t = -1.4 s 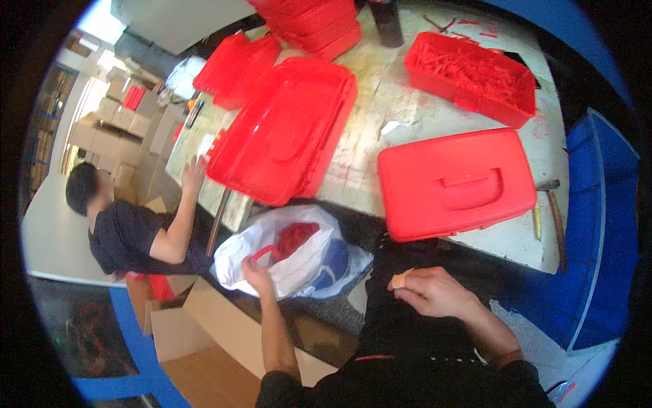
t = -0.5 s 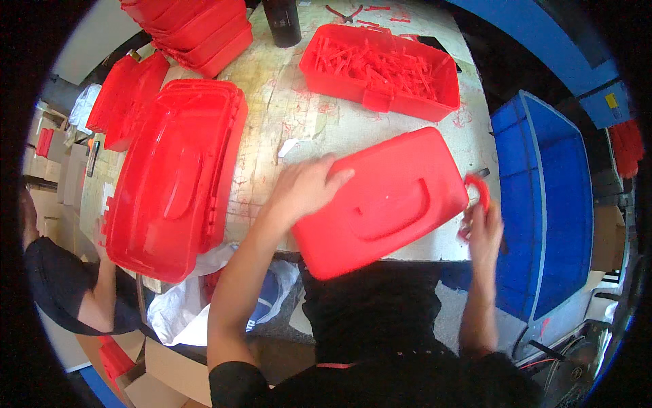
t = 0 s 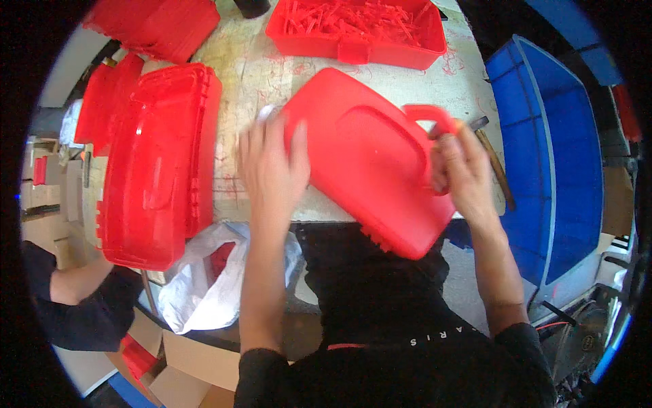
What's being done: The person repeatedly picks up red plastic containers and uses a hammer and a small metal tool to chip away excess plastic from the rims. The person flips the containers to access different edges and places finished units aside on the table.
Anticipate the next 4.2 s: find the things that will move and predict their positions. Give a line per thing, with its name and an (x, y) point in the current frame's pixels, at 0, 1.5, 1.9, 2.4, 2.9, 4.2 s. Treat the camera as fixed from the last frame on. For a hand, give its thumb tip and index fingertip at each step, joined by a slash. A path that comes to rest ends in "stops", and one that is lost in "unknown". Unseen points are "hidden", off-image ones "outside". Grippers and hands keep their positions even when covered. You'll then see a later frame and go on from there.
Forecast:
red plastic toolbox lid: (365, 163) (368, 202) (370, 201) (366, 199) (377, 193) (357, 176)
red plastic handle: (438, 128) (412, 186) (405, 214) (397, 206) (407, 196) (372, 163)
yellow-handled trimming knife: (468, 160) (468, 160) (468, 160) (468, 160) (468, 160) (447, 144)
left hand: (302, 127)/(284, 122) (363, 113)/(342, 113) (372, 118)/(352, 116) (367, 112)/(349, 111) (316, 225)/(314, 221) (293, 196)/(295, 187)
right hand: (444, 132)/(432, 135) (416, 180)/(414, 176) (393, 166)/(397, 167) (375, 162)/(377, 158) (393, 145)/(412, 120) (456, 162)/(460, 152)

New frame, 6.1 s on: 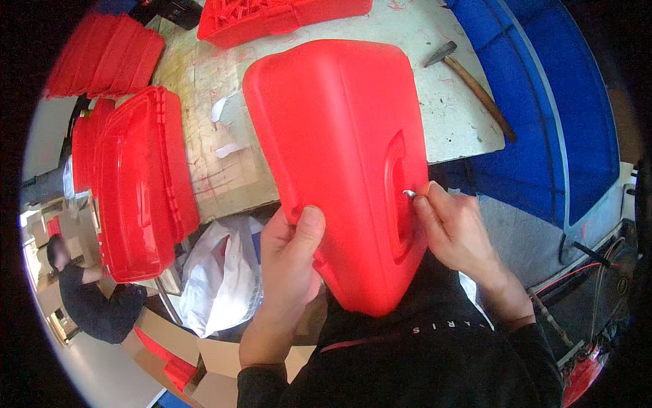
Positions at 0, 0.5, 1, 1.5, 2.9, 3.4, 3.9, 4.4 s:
red plastic toolbox lid: (344, 168) (342, 170) hidden (127, 172) (113, 238) stops
yellow-handled trimming knife: (416, 196) (438, 204) (394, 97) (433, 89) stops
red plastic toolbox lid: (552, 89) (552, 89) (552, 89) (524, 88) (320, 158) (304, 154) (224, 95) (262, 90)
small red plastic link strip: hidden hidden hidden hidden hidden outside (396, 4) (387, 271)
left hand: (308, 211)/(321, 185) (317, 223)/(324, 192) unknown
right hand: (418, 203)/(427, 207) (426, 219)/(429, 208) (405, 114)/(401, 90) (534, 66)/(534, 57) (403, 285)/(413, 270) outside outside (390, 269)/(382, 271)

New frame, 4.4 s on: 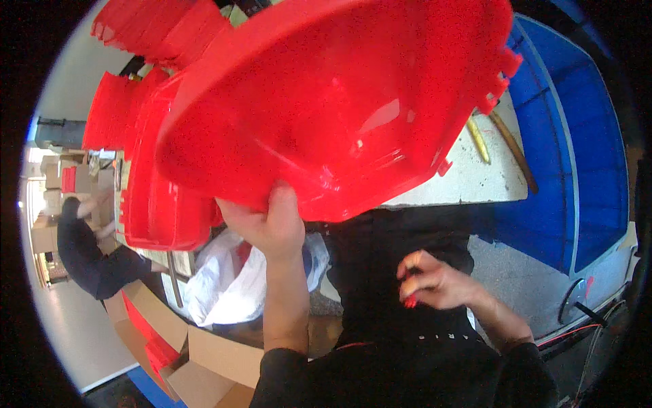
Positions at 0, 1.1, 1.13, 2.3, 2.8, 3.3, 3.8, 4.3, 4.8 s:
red plastic toolbox lid: (341, 107) (411, 164) (410, 165) (400, 134) (383, 120) (382, 148) (421, 128) (456, 124) (451, 124)
wooden-handled hammer: (511, 148) hidden hidden hidden hidden hidden (489, 291) (439, 220) (406, 214)
small red plastic link strip: (410, 294) (416, 220) (413, 220) (409, 219) (385, 245) (390, 235) (394, 225) (398, 215) hidden
left hand: (278, 189)/(218, 151) (339, 204)/(323, 172) (338, 203)/(330, 176) (394, 208)/(406, 210) (384, 207)/(387, 213) (381, 214)/(385, 212) (394, 208)/(396, 209) (398, 205)/(403, 208) (397, 207)/(398, 205)
right hand: (412, 293)/(405, 292) (423, 233)/(419, 235) (420, 228)/(416, 230) (401, 228)/(397, 233) (505, 193)/(515, 156) (499, 154)/(508, 132) (481, 286)/(485, 265) (428, 232)/(435, 213) (419, 234)/(421, 218)

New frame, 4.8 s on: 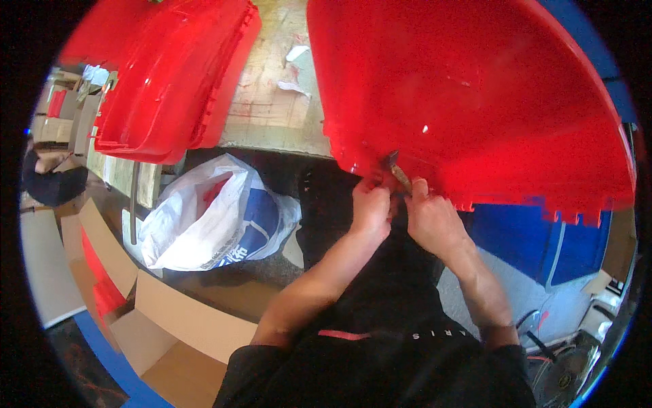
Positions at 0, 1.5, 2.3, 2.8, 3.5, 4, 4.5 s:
red plastic toolbox lid: (464, 107) (329, 120) (333, 40) (362, 65) (375, 80) (387, 86) (382, 80)
wooden-handled hammer: (401, 178) hidden (522, 129) stops
small red plastic link strip: hidden hidden (192, 50) (311, 35) (454, 149) (554, 193) (361, 106)
small red plastic link strip: hidden outside hidden hidden hidden (405, 183) (407, 187)
left hand: (390, 173)/(391, 171) (269, 125)/(242, 105) (467, 106)/(462, 94) (440, 238)/(453, 225) (337, 143)/(333, 127) (342, 154)/(331, 133) (392, 169)/(398, 174)
right hand: (409, 204)/(414, 189) outside (447, 176)/(451, 168) (428, 182)/(428, 166) (420, 194)/(414, 200) (409, 188)/(399, 199) (398, 188)/(389, 201)

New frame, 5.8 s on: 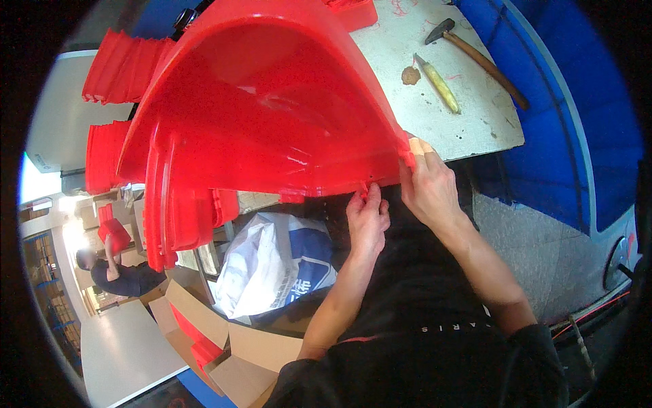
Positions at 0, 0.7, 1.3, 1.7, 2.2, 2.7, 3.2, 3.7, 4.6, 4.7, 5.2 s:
red plastic toolbox lid: (267, 112) (263, 114) (260, 126) (315, 110) (332, 102) (342, 101) (332, 99) (319, 105) (315, 134) (311, 134) (317, 127)
wooden-handled hammer: (479, 59) (479, 59) (479, 59) (491, 62) (402, 209) (401, 196) (405, 184) (390, 183) (458, 86) stops
small red plastic link strip: (158, 199) (155, 241) (166, 261) (251, 188) (331, 174) (383, 157) (325, 144) (260, 191) (249, 67) (248, 68) (241, 72)
small red plastic link strip: (364, 191) (369, 186) (370, 186) (374, 183) (379, 185) (379, 185) (379, 186) (373, 188) (360, 194) hidden hidden
left hand: (368, 182)/(378, 190) (366, 183)/(379, 194) (368, 183)/(376, 188) (374, 176)/(377, 178) (377, 177)/(379, 178) (379, 178)/(381, 178) (378, 178)/(379, 179) (375, 181)/(375, 180) (360, 191)/(381, 198) (357, 206)/(383, 216) (295, 174)/(306, 183)
right hand: (405, 166)/(406, 134) (407, 175)/(407, 136) (408, 174)/(400, 133) (491, 68)/(493, 53) (435, 234)/(433, 208) (419, 204)/(419, 183) (432, 211)/(433, 189) (428, 210)/(425, 187) (382, 186)/(371, 157) (370, 180)/(365, 164) (395, 131)/(399, 119)

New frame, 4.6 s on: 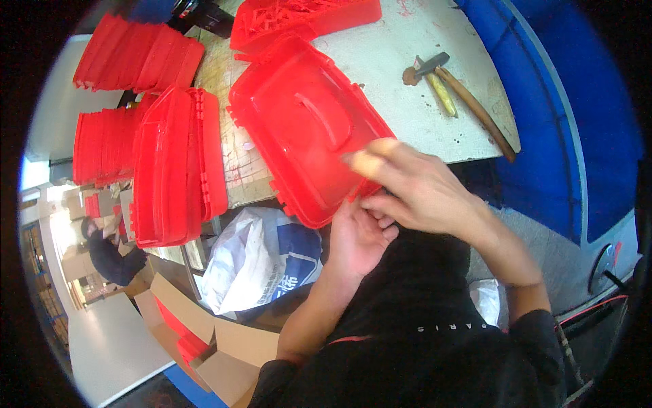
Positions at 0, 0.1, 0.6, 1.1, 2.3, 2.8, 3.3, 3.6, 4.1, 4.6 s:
red plastic toolbox lid: (311, 131) (308, 130) (314, 123) (302, 124) (317, 129) (320, 160) (349, 201) (348, 188) (367, 192) (368, 203)
small red plastic link strip: (248, 57) (247, 59) (239, 62) (234, 62) (234, 76) (254, 168) (299, 295) (315, 285) (325, 278) (332, 290)
small red plastic link strip: (354, 194) hidden hidden hidden (415, 152) (440, 157) (393, 170) (413, 171) (400, 172) (416, 152)
left hand: (354, 190)/(376, 198) (351, 206)/(377, 217) (289, 170)/(300, 180) (197, 141)/(235, 162) (330, 165)/(334, 150) (379, 99)/(383, 83) (313, 146)/(297, 90) (318, 141)/(319, 80) (352, 140)/(379, 111) (358, 133)/(388, 114)
right hand: (379, 187)/(369, 158) (367, 180)/(362, 164) (394, 132)/(398, 119) (272, 87)/(280, 78) (412, 169)/(412, 145) (437, 166)/(434, 148) (395, 146)/(407, 120) (404, 135)/(408, 107) (394, 203)/(423, 180) (414, 195)/(407, 164)

